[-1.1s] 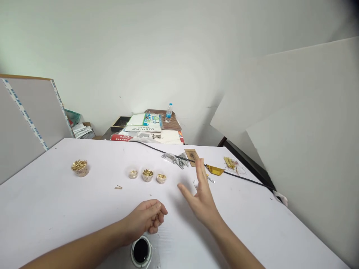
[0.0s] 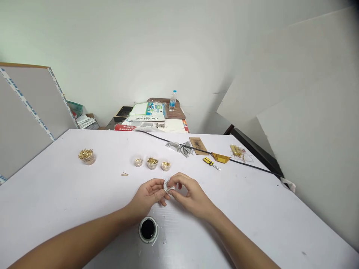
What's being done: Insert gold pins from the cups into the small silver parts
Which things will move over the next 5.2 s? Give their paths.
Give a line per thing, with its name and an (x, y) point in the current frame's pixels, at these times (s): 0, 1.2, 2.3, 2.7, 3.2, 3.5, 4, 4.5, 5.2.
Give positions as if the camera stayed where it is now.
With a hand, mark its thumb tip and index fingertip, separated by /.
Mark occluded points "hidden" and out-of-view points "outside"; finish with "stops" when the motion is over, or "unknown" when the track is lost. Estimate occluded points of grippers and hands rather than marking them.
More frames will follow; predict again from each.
small silver metal part: (167, 186) (166, 187) (170, 195) (171, 190) (172, 193) (172, 202) (171, 187) (171, 183) (170, 176)
left hand: (167, 191)/(169, 186) (165, 192)/(163, 191) (167, 194)/(172, 192) (168, 193)/(167, 194) (167, 195)/(168, 200) (165, 194)/(173, 193) (167, 194)/(168, 186) (149, 181)/(152, 182) (158, 185)/(164, 179)
right hand: (172, 191)/(168, 189) (165, 190)/(165, 189) (174, 192)/(171, 204) (173, 189)/(169, 197) (172, 189)/(178, 202) (173, 194)/(176, 206) (170, 189)/(170, 200) (166, 188)/(169, 194) (169, 176)/(170, 187)

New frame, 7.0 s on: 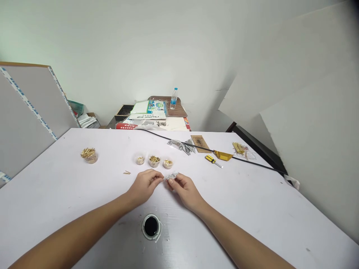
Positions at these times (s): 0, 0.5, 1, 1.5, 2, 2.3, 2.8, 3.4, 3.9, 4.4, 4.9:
thin gold pin: hidden hidden hidden hidden hidden hidden hidden hidden (150, 154) (166, 180) (163, 184)
left hand: (161, 179)/(163, 180) (161, 179)/(164, 174) (163, 182)/(163, 177) (166, 185)/(164, 175) (163, 186)/(165, 179) (157, 179)/(159, 180) (139, 153)/(140, 155) (139, 159)/(140, 159) (151, 152)/(150, 157) (163, 180)/(165, 179) (159, 186)/(158, 192)
right hand: (168, 179)/(169, 186) (166, 181)/(169, 189) (166, 182)/(169, 193) (167, 183)/(176, 193) (164, 184)/(165, 192) (167, 184)/(168, 192) (170, 180)/(174, 192) (168, 184)/(178, 192) (169, 178)/(168, 187) (169, 180)/(167, 189) (166, 182)/(169, 192)

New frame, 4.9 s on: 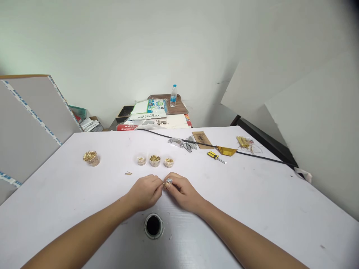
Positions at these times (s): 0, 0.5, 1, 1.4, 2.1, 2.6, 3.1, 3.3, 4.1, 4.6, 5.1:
small silver metal part: (169, 181) (170, 181) (168, 181) (169, 182) (168, 189) (168, 191) (168, 186) (170, 183) (170, 182) (169, 184) (166, 185)
thin gold pin: (164, 184) (163, 184) (164, 183) (164, 185) (164, 191) (163, 192) (165, 189) (165, 186) (165, 184) (164, 186) hidden
left hand: (160, 185)/(159, 192) (160, 184)/(158, 198) (162, 185)/(156, 197) (161, 187)/(153, 194) (161, 192)/(152, 196) (160, 194)/(153, 198) (163, 191)/(160, 197) (163, 187)/(165, 191) (161, 182)/(163, 184) (159, 184)/(164, 186) (159, 184)/(164, 188)
right hand: (165, 182)/(169, 191) (166, 182)/(166, 191) (165, 183)/(166, 191) (166, 184)/(166, 192) (166, 188)/(168, 197) (165, 190)/(168, 199) (166, 186)/(169, 196) (167, 184)/(170, 193) (166, 183)/(164, 190) (164, 188)/(163, 193) (163, 187)/(164, 194)

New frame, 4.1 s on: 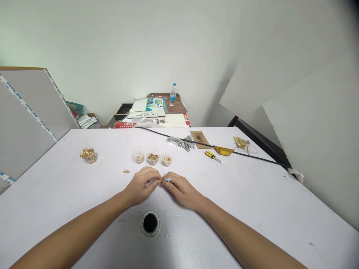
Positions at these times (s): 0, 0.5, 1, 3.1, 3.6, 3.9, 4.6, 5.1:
thin gold pin: (162, 182) (161, 184) hidden (158, 187) stops
short gold pin: hidden hidden hidden hidden (165, 165) (159, 175) (163, 179) hidden
left hand: (159, 180)/(161, 182) (157, 182)/(161, 184) (157, 182)/(162, 186) (169, 153)/(168, 156) (165, 165)/(165, 164) (158, 175)/(155, 175) (160, 178)/(162, 179) (158, 188)/(160, 186)
right hand: (164, 181)/(162, 188) (162, 185)/(161, 191) (160, 185)/(162, 192) (163, 178)/(169, 188) (166, 175)/(166, 184) (165, 176)/(168, 185) (163, 178)/(164, 186) (167, 177)/(171, 186)

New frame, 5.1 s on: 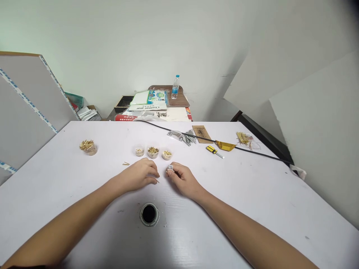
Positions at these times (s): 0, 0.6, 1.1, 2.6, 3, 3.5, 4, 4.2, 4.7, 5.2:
small silver metal part: (170, 168) (170, 168) (169, 169) (166, 169) (165, 171) (165, 177) (165, 174) (165, 174) (164, 175) (164, 176)
thin gold pin: (158, 181) (163, 170) (163, 171) (161, 172) (161, 174) stops
left hand: (157, 181)/(160, 179) (158, 169)/(162, 169) (160, 172)/(161, 166) (158, 173)/(157, 172) (157, 173)/(158, 174) (157, 177)/(156, 178) (158, 177)/(153, 177) (158, 175)/(153, 177) (157, 177)/(153, 177) (158, 179)/(154, 179)
right hand: (166, 170)/(171, 179) (167, 169)/(168, 177) (166, 170)/(166, 176) (165, 171)/(171, 180) (165, 173)/(173, 180) (166, 176)/(170, 183) (166, 176)/(170, 183) (164, 173)/(170, 182) (166, 176)/(168, 183) (164, 178)/(166, 184)

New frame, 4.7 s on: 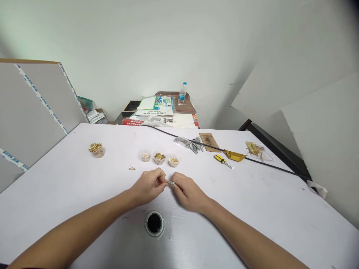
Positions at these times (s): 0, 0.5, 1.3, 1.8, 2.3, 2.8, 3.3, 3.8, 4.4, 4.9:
small silver metal part: (172, 183) (171, 184) (174, 177) (174, 177) (172, 178) (174, 178) (178, 175) (177, 176) (173, 179) (173, 177)
thin gold pin: (168, 182) (168, 184) (131, 172) stops
left hand: (164, 184)/(160, 184) (165, 186)/(161, 186) (130, 172)/(132, 172) (148, 147)/(148, 149) (150, 146)/(151, 147) (161, 154)/(162, 156) (174, 168)/(175, 168) (171, 177)/(170, 178) (169, 179)/(169, 181) (170, 180)/(167, 181)
right hand: (173, 184)/(175, 191) (172, 185)/(173, 192) (172, 178)/(179, 188) (173, 177)/(173, 185) (174, 179)/(167, 180) (174, 179)/(167, 181) (176, 177)/(171, 179) (174, 178)/(171, 182) (174, 180)/(170, 183) (171, 180)/(176, 189)

